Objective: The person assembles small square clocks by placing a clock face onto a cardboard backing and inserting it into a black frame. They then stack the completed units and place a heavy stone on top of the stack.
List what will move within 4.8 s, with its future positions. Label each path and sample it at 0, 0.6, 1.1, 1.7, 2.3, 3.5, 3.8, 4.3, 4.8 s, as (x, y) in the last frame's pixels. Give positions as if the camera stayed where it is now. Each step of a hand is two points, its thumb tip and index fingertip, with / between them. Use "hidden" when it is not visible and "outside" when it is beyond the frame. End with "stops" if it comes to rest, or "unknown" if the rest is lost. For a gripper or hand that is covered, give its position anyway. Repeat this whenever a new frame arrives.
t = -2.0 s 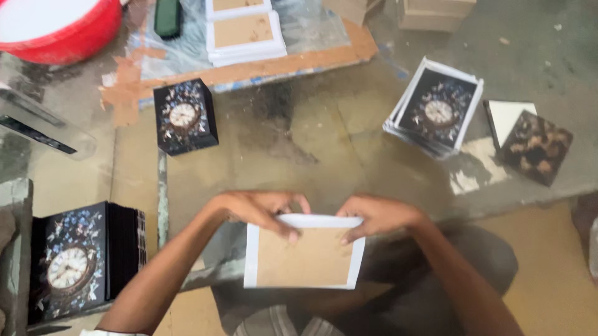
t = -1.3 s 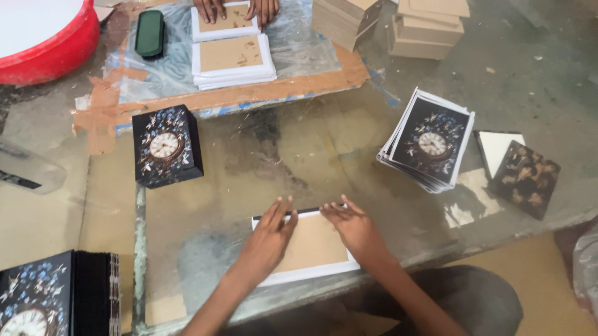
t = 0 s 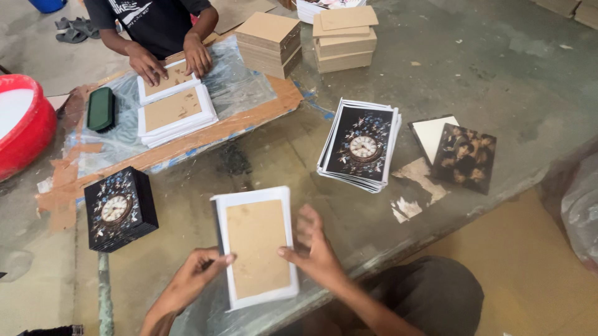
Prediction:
cardboard panel with black clock-print wrap: (257, 247) (271, 303) (282, 267) (277, 272) (283, 276) stops
left hand: (228, 262)/(229, 268) (255, 297)/(278, 268) (259, 266)/(273, 238) (262, 274)/(274, 254) (264, 261)/(257, 243) (254, 252)/(269, 256) (251, 249)/(270, 256) (250, 248)/(270, 252) (249, 247)/(267, 251)
right hand: (283, 251)/(307, 207) (290, 289)/(288, 276) (294, 248)/(288, 234) (283, 278)/(283, 244) (296, 311)/(306, 241) (305, 247)/(295, 252) (310, 237)/(300, 249) stops

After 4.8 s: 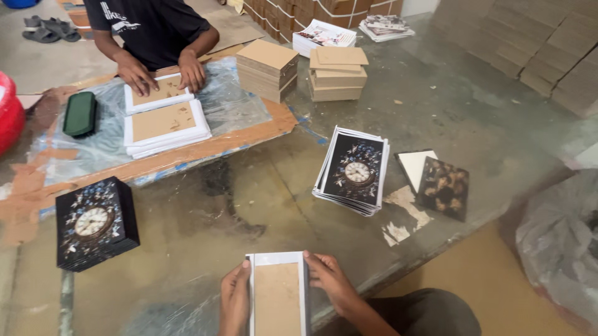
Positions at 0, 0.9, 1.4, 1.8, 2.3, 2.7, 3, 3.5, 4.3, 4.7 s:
cardboard panel with black clock-print wrap: (277, 298) (280, 301) (279, 303) (278, 302) (281, 303) (283, 303) (284, 303) (286, 305) (286, 307) (281, 303)
left hand: (245, 262)/(262, 267) (251, 261)/(259, 273) (244, 255)/(257, 272) (248, 256)/(258, 279) (257, 262)/(272, 274) (256, 265)/(271, 272) (254, 267)/(269, 275) (250, 281)/(257, 276) (265, 297)/(268, 268) (261, 299)/(270, 276)
right hand: (307, 253)/(294, 264) (302, 258)/(295, 263) (298, 261)/(292, 266) (299, 261)/(292, 266) (300, 260)/(293, 265) (300, 260)/(294, 265) (300, 259)/(294, 264) (298, 260)/(294, 263) (295, 273)/(296, 268) (283, 307)/(277, 263)

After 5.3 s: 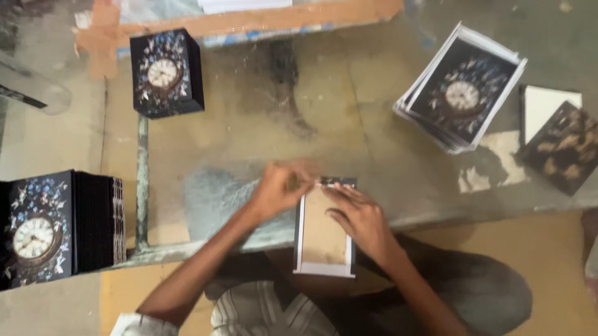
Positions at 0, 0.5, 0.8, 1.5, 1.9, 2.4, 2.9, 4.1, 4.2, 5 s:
cardboard panel with black clock-print wrap: (325, 227) (321, 225) (320, 223) (323, 221) (322, 223) (319, 223) (364, 138) (337, 174) (341, 174) (333, 177)
left hand: (311, 179)/(312, 176) (350, 165)/(361, 148) (354, 106)/(363, 78) (380, 159)/(390, 141) (378, 142)/(379, 136) (351, 174)/(329, 175) (314, 172)/(315, 161) (294, 218)/(288, 202) (297, 218)/(295, 194) (301, 148)/(309, 151)
right hand: (327, 214)/(327, 189) (322, 212)/(362, 168) (323, 211)/(381, 168) (321, 222)/(377, 166) (319, 221)/(377, 165) (322, 224)/(377, 169) (377, 178)/(376, 152) (369, 153)/(363, 150) (375, 147)/(366, 147) (372, 146)/(363, 148)

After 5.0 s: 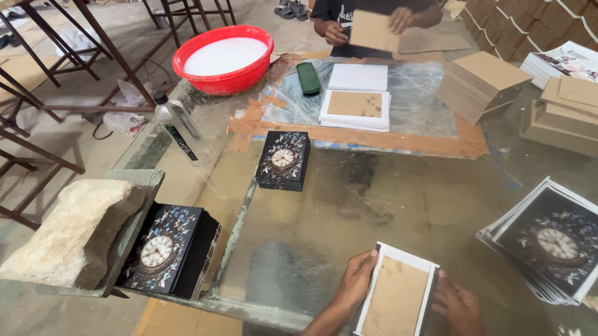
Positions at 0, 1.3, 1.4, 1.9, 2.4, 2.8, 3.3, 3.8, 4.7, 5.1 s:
cardboard panel with black clock-print wrap: (397, 296) (399, 309) (395, 307) (392, 306) (392, 313) (391, 315) (390, 313) (394, 310) (385, 313) (365, 316)
left hand: (373, 255)/(379, 261) (380, 252)/(382, 267) (380, 253)/(381, 265) (383, 256)/(387, 267) (374, 248)/(374, 274) (380, 254)/(382, 277) (364, 253)/(384, 271) (376, 255)/(379, 278) (376, 263)/(373, 273) (362, 268)/(369, 261)
right hand: (442, 277)/(431, 276) (440, 279)/(429, 280) (436, 280)/(427, 280) (427, 282)/(423, 282) (427, 284)/(422, 283) (428, 287)/(422, 287) (424, 286)/(420, 285) (426, 282)/(422, 281) (418, 284)/(413, 282) (399, 293)/(401, 283)

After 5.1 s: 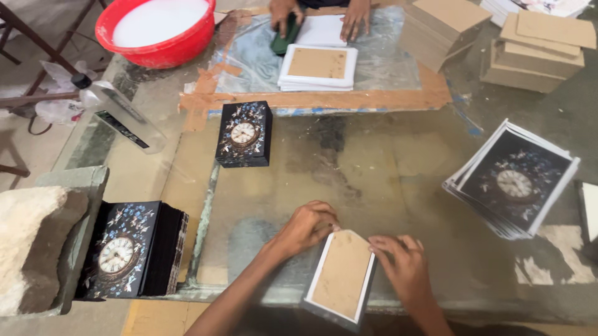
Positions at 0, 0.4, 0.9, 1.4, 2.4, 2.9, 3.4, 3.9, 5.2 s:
cardboard panel with black clock-print wrap: (341, 277) (346, 279) (351, 281) (342, 276) (338, 286) (336, 273) (126, 216) (116, 231) hidden
left hand: (335, 232)/(341, 224) (338, 254)/(350, 236) (332, 255)/(348, 241) (324, 181)/(327, 168) (402, 242)/(415, 225) (361, 248)/(340, 236) (94, 251)/(72, 233) (144, 264)/(119, 241) (350, 276)/(349, 255)
right hand: (374, 250)/(375, 241) (371, 252)/(379, 238) (354, 276)/(358, 241) (347, 273)/(352, 243) (344, 280)/(399, 241) (336, 307)/(374, 244) (374, 255)/(435, 231) (365, 256)/(403, 220) (444, 206)/(459, 190)

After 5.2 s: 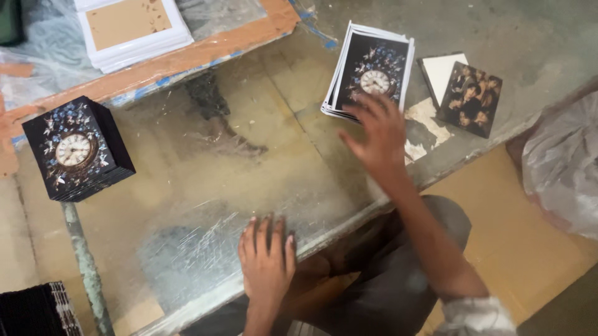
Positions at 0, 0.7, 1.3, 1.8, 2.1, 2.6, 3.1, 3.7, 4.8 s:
cardboard panel with black clock-print wrap: (375, 75) (386, 39) (419, 43) (350, 191) (317, 238) (296, 203) (287, 206) (276, 192) (285, 192)
left hand: (291, 236)/(281, 217) (286, 234)/(280, 216) (361, 128)/(356, 91) (317, 235)/(341, 201) (287, 264)/(299, 247) (249, 213)/(262, 186) (231, 220)/(235, 202) (248, 211)/(243, 224) (248, 209)/(252, 183)
right hand: (342, 130)/(348, 108) (397, 71)/(394, 69) (465, 58)/(461, 61) (393, 160)/(391, 155) (332, 230)/(312, 209) (298, 189)/(284, 179) (290, 218)/(295, 173) (285, 217)/(326, 156) (297, 181)/(278, 172)

